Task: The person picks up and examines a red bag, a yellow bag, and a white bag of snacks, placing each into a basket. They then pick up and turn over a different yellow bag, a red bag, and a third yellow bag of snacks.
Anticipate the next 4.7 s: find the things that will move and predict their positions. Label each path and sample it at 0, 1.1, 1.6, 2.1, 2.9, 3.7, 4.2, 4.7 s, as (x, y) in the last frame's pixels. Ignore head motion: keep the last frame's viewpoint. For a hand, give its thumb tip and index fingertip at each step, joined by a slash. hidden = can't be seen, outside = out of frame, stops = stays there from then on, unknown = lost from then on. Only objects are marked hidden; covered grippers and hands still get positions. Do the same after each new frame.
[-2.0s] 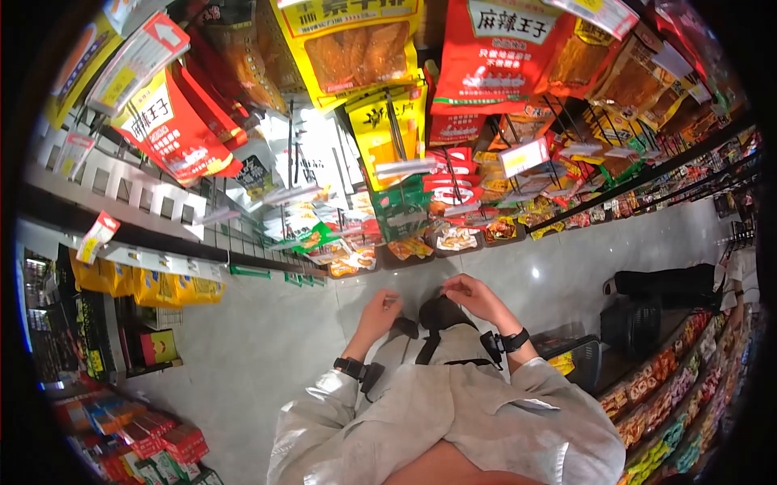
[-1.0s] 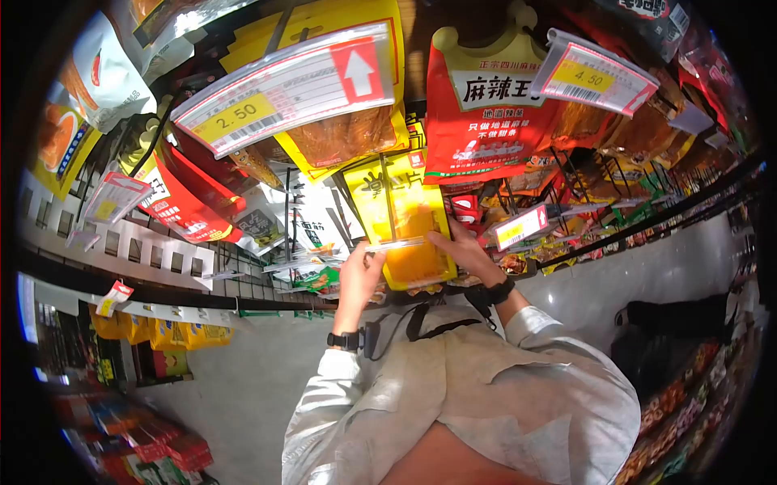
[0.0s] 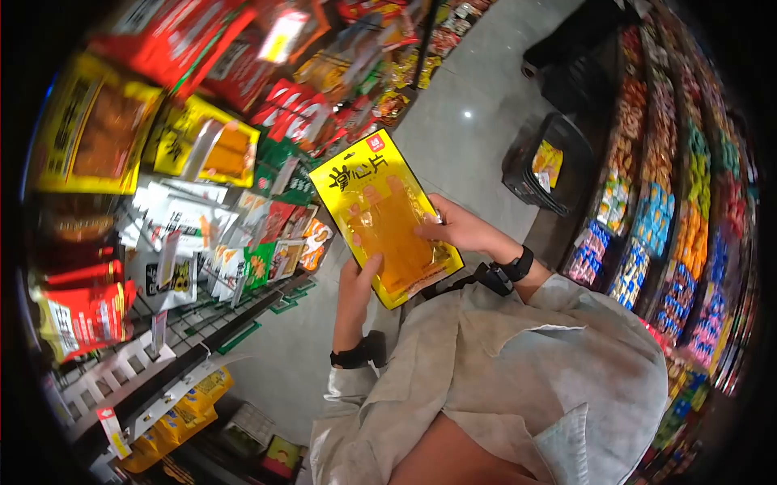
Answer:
yellow bag of flat spicy slices: (385, 221) (548, 156) stops
white bag of spicy sticks: (185, 213) (185, 213) (185, 213) (185, 213) (183, 222) (228, 260) (351, 275) (456, 213)
left hand: (376, 253)/(380, 249) (588, 199)/(582, 199) (518, 218)/(516, 213) (349, 279)/(353, 273) (267, 301)/(269, 296) (270, 286)/(284, 278) (369, 313)/(381, 318) (469, 260)/(470, 262)
right hand: (419, 228)/(416, 212) (612, 193)/(603, 189) (565, 162)/(557, 161) (438, 230)/(429, 225) (220, 216)/(216, 208) (255, 242)/(256, 235) (387, 292)/(386, 277) (493, 241)/(494, 226)

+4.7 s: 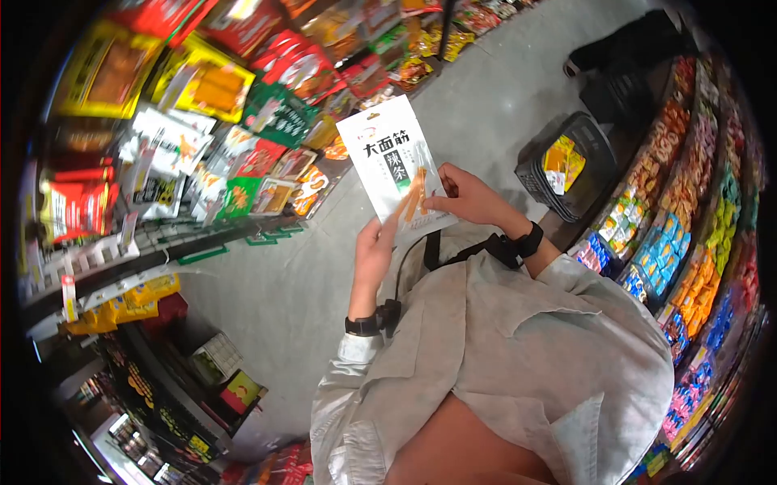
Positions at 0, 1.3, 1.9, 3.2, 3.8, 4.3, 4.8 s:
white bag of spicy sticks: (396, 167) (557, 176) stops
white bag of spicy sticks: (170, 141) (170, 141) (170, 141) (170, 141) (200, 159) (291, 186) (366, 180)
left hand: (395, 218)/(401, 223) (597, 196)/(587, 190) (499, 203)/(491, 195) (250, 200)/(252, 198) (210, 210)/(214, 202) (235, 245)/(252, 230) (313, 225)/(325, 220)
right hand: (429, 204)/(437, 190) (597, 184)/(595, 175) (507, 174)/(501, 164) (200, 142)/(199, 127) (180, 157)/(177, 157) (233, 208)/(230, 202) (339, 206)/(340, 190)

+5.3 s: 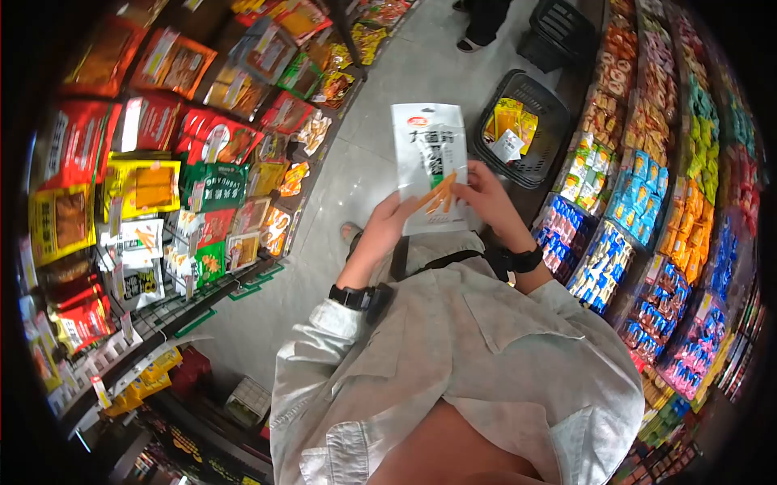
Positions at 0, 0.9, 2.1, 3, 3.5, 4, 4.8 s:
white bag of spicy sticks: (431, 167) (507, 145) stops
left hand: (413, 200)/(419, 194) (427, 203)/(432, 202) (327, 329)/(333, 324) (320, 261)/(326, 254) (325, 229)/(331, 223) (268, 258)/(275, 256) (105, 236)/(102, 233)
right hand: (453, 186)/(455, 169) (494, 167)/(492, 161) (358, 301)/(356, 295) (336, 210)/(335, 205) (360, 188)/(358, 183) (284, 205)/(278, 198) (106, 136)/(103, 130)

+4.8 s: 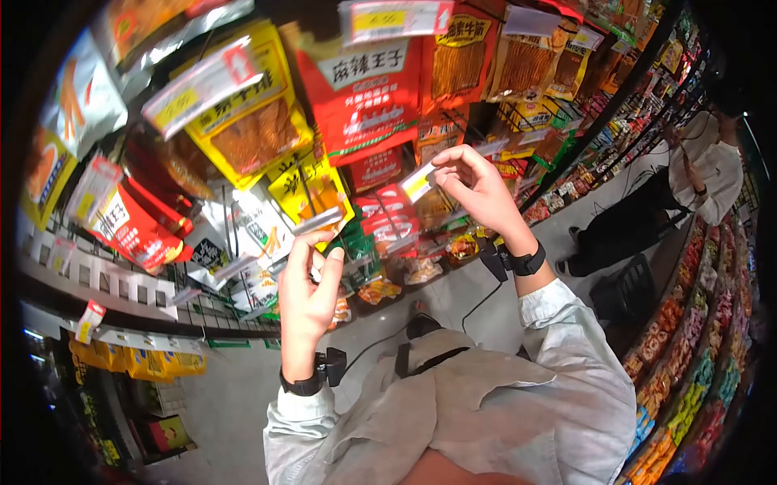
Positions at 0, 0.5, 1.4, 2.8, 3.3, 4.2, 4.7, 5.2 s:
orange-red bag of spicy strips: (460, 58) (460, 58) (481, 106) (434, 340) (495, 385) (563, 357) stops
left hand: (336, 255)/(328, 241) (437, 136)/(418, 114) (473, 125)/(456, 135) (391, 416)/(395, 409) (520, 427)/(518, 416) (520, 440)/(517, 432) (430, 439)/(430, 430) (350, 424)/(350, 415)
right hand: (442, 178)/(439, 163) (481, 84)/(494, 62) (523, 119)/(512, 103) (436, 412)/(431, 398) (553, 423)/(549, 417) (552, 420)/(549, 415) (472, 423)/(467, 415) (380, 401)/(376, 394)

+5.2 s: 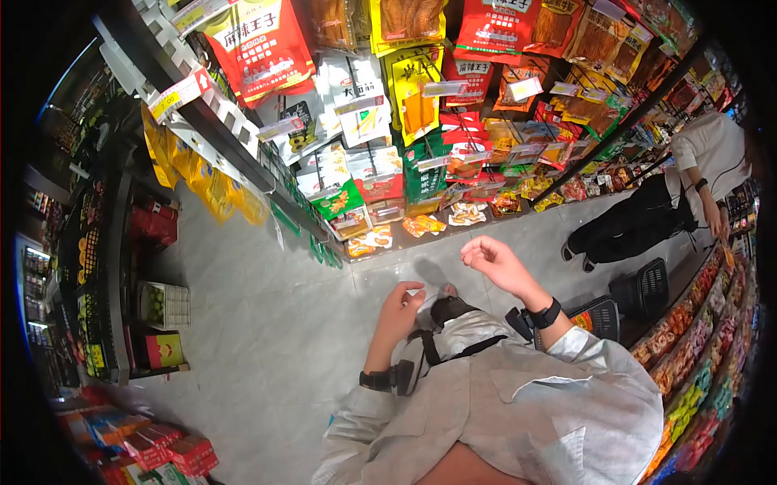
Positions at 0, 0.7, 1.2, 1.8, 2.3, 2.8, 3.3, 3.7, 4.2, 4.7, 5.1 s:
yellow bag of vegetarian steak: (409, 18) (409, 18) (421, 19) (431, 62) (467, 169) (494, 229) (476, 266) (494, 298) (596, 312) (635, 347) (635, 347)
left hand: (423, 293)/(422, 287) (394, 37)/(368, 26) (411, 33)/(403, 37) (409, 70)/(414, 71) (472, 205)/(470, 197) (518, 270)/(512, 262) (492, 305)/(489, 293) (502, 334)/(500, 325) (604, 331)/(601, 328) (627, 355)/(624, 353) (608, 337)/(604, 336)
right hand: (468, 259)/(464, 253) (440, 26)/(451, 9) (456, 29)/(459, 19) (470, 58)/(477, 49) (513, 186)/(512, 171) (549, 230)/(544, 221) (526, 284)/(517, 269) (530, 317)/(526, 307) (622, 321)/(617, 316) (645, 359)/(647, 360) (629, 313)/(627, 309)

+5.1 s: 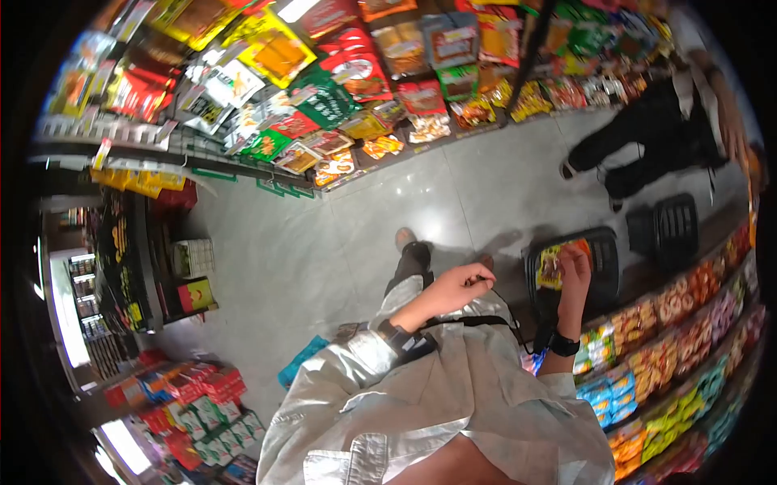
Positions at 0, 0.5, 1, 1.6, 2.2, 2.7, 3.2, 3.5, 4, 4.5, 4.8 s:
red crown-topped snack bag: (137, 93) (137, 93) (137, 93) (137, 93) (137, 94) (128, 116) (131, 114) (159, 126) (184, 172) (200, 187) (251, 178)
left hand: (488, 286)/(490, 282) (304, 219)/(310, 214) (268, 173)/(274, 173) (242, 148)/(247, 147) (199, 191)/(204, 188) (156, 167)/(168, 158) (146, 152)/(150, 143) (175, 170)/(180, 164) (197, 212)/(202, 206) (212, 217)/(217, 213) (261, 220)/(268, 214)
right hand: (565, 255)/(565, 248) (347, 176)/(346, 168) (272, 128)/(271, 124) (190, 114)/(188, 112) (147, 111)/(150, 95) (131, 114)/(132, 110) (138, 115)/(139, 110) (168, 137)/(170, 124) (199, 186)/(203, 175) (216, 197)/(217, 191) (270, 192)/(274, 183)

